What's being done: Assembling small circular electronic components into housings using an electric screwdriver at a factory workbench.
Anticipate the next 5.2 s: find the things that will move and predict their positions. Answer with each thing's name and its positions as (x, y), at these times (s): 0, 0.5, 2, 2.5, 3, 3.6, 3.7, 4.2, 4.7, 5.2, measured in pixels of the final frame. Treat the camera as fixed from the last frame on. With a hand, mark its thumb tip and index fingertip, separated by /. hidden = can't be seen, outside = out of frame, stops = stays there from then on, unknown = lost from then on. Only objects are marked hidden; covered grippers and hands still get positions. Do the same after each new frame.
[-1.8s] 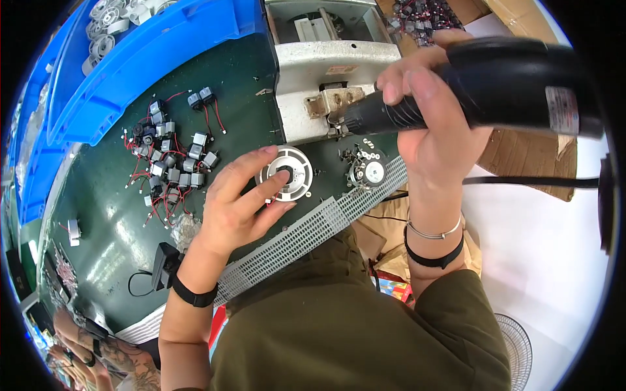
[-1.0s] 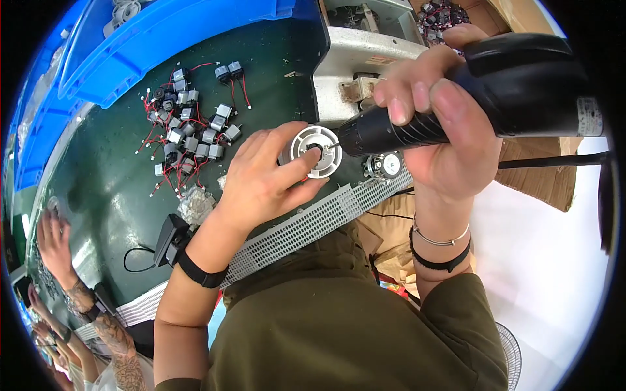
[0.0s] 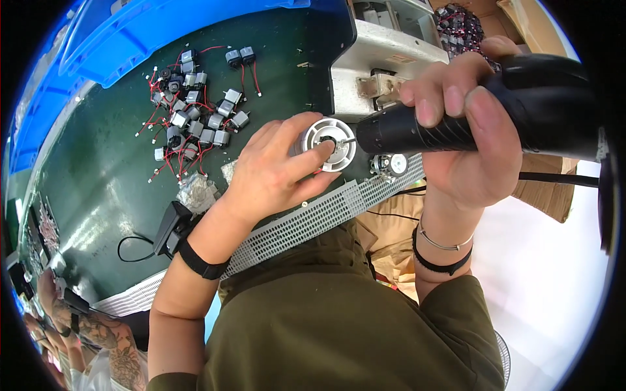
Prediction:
black electric screwdriver: (489, 115) (490, 115) outside stops
white round plastic housing: (329, 145) (329, 145) (78, 174) stops
white round plastic housing: hidden hidden hidden outside outside (337, 154) (343, 147) (320, 146) (322, 144) (315, 144)
small grey motor with red wires: (247, 55) (247, 55) hidden (245, 57) (252, 42) (373, 118) (388, 119) (351, 138) (353, 141) (322, 141)
right hand: (492, 113)/(487, 31) (491, 110)/(482, 27) (245, 72)/(239, 63) (227, 65)/(236, 45) (230, 52)/(233, 44) (367, 148)/(384, 114) (383, 144)/(397, 116) (360, 155)/(362, 125) (362, 158)/(367, 131) (323, 153)/(327, 133)

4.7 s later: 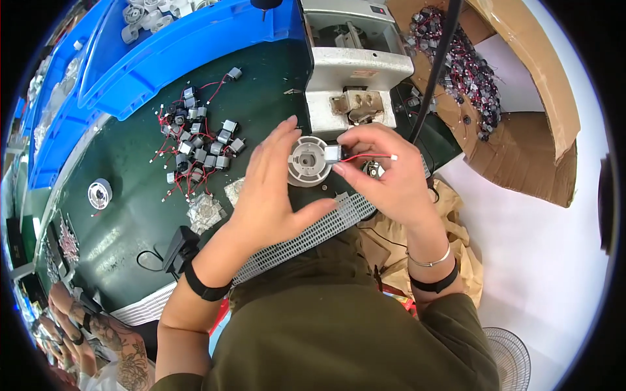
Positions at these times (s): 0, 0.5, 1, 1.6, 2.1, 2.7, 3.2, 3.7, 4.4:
black electric screwdriver: (266, 4) (266, 4) outside (478, 73) (471, 83) (477, 92) (473, 90) (481, 112) (457, 104)
small grey motor with red wires: (335, 153) (309, 157) (315, 161) (306, 160) (306, 161) (307, 161) (308, 160) stops
left hand: (325, 196)/(297, 139) (316, 178)/(299, 136) (316, 196)/(322, 164) (305, 188)/(310, 162) (307, 188)/(309, 163) (308, 189)/(309, 163) (308, 188)/(309, 163) (309, 187)/(310, 163) (316, 182)/(313, 162)
right hand: (342, 167)/(342, 142) (311, 167)/(311, 149) unknown

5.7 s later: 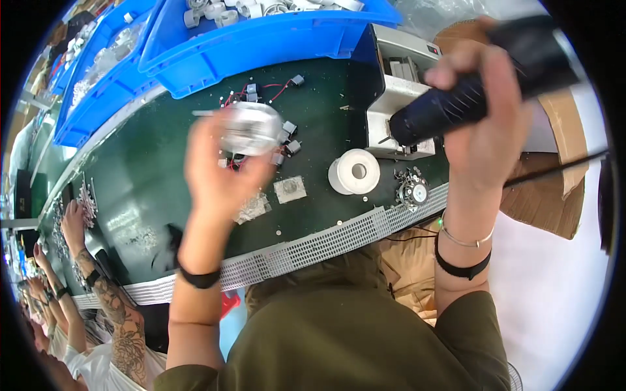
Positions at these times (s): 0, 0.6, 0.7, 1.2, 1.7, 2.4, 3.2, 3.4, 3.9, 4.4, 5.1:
black electric screwdriver: (484, 83) outside outside outside outside outside outside outside (492, 106) (493, 116) (498, 123)
white round plastic housing: (250, 129) hidden hidden hidden (113, 183) (113, 183) (113, 183) (113, 183) (113, 183) (113, 183) hidden
white round plastic housing: hidden hidden hidden (240, 3) (346, 152) (352, 168) (354, 169) (357, 171) (346, 170) stops
small grey motor with red wires: (296, 81) (294, 98) (294, 102) (291, 126) (384, 143) (384, 162) (356, 168) (360, 169) (352, 167) stops
left hand: (278, 160)/(259, 135) (190, 4)/outside (222, 6)/outside (235, 16)/outside (344, 176)/(346, 132) (342, 196)/(347, 144) (348, 201)/(355, 170) (354, 194)/(362, 167) (343, 194)/(352, 170) stops
right hand: (495, 69)/(470, 38) (296, 94)/(294, 84) (293, 95)/(293, 90) (301, 153)/(293, 130) (385, 162)/(388, 135) (385, 178)/(386, 152) outside unknown

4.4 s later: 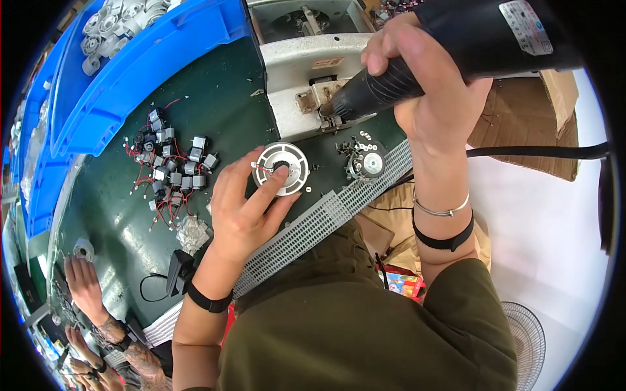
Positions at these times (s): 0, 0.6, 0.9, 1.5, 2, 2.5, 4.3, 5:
black electric screwdriver: (455, 54) (462, 61) (465, 60) (464, 69) (439, 63) (426, 70) hidden hidden
white round plastic housing: hidden hidden hidden hidden hidden hidden (129, 47) (91, 74)
left hand: (288, 194)/(284, 169) (289, 194)/(285, 170) (288, 192)/(282, 169) (295, 188)/(287, 167) (297, 189)/(288, 167) (299, 191)/(290, 169) (118, 63)/(124, 48) (94, 79)/(88, 52)
right hand: (383, 28)/outside (386, 40)/outside (372, 35)/outside (453, 66)/(436, 13) (407, 64)/(350, 4) (280, 83)/(326, 4) (215, 146)/(183, 129) (269, 159)/(255, 131)

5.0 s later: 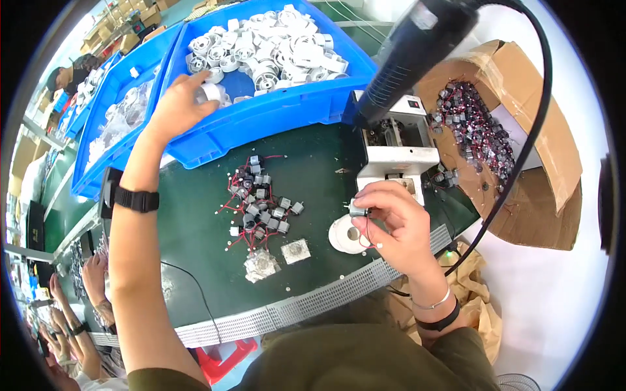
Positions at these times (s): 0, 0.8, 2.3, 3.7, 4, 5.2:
black electric screwdriver: (411, 54) (411, 54) (446, 151) (462, 162) (458, 157) (439, 112)
white round plastic housing: (208, 95) (350, 230) (354, 229) (356, 229) (356, 230) (280, 217)
small grey motor with red wires: (359, 208) (360, 230) (351, 229) (354, 228) (355, 228) hidden
left hand: (211, 102)/(209, 74) (356, 263)/(328, 197) (352, 248)/(352, 230) (359, 247)/(354, 231) (360, 248)/(354, 232) (294, 224)/(263, 199)
right hand: (357, 222)/(355, 202) (369, 238)/(367, 224) (448, 132)/(443, 95) (429, 179)/(435, 115) (413, 169)/(420, 122) (420, 134)/(429, 89)

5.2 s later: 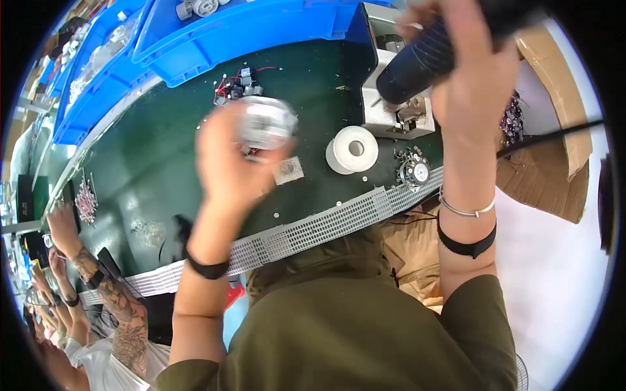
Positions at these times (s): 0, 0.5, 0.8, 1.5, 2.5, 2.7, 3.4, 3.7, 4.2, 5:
black electric screwdriver: (445, 44) outside outside outside outside outside (395, 29) (477, 82) (479, 85) (472, 88)
white round plastic housing: (266, 123) (116, 151) hidden hidden hidden hidden hidden hidden hidden hidden
white round plastic housing: hidden hidden (198, 10) (195, 11) (347, 151) (354, 145) (354, 148) (347, 149) (348, 150) (355, 148)
small grey motor with red wires: hidden hidden hidden (289, 111) (354, 146) (355, 144) (352, 148) (347, 148) (347, 149) (354, 147)
left hand: (283, 139)/(248, 107) (111, 114)/(97, 98) (202, 3)/outside outside (352, 171)/(345, 127) (354, 178)/(342, 119) (348, 171)/(356, 151) (341, 170)/(351, 147) (344, 173)/(351, 149) (353, 173)/(356, 150)
right hand: (436, 10)/outside (298, 137)/(292, 125) (302, 138)/(293, 126) (301, 105)/(292, 89) (361, 156)/(355, 139) (377, 154)/(362, 104) outside (461, 54)/(466, 28) (453, 58)/(468, 28) (451, 72)/(428, 85)

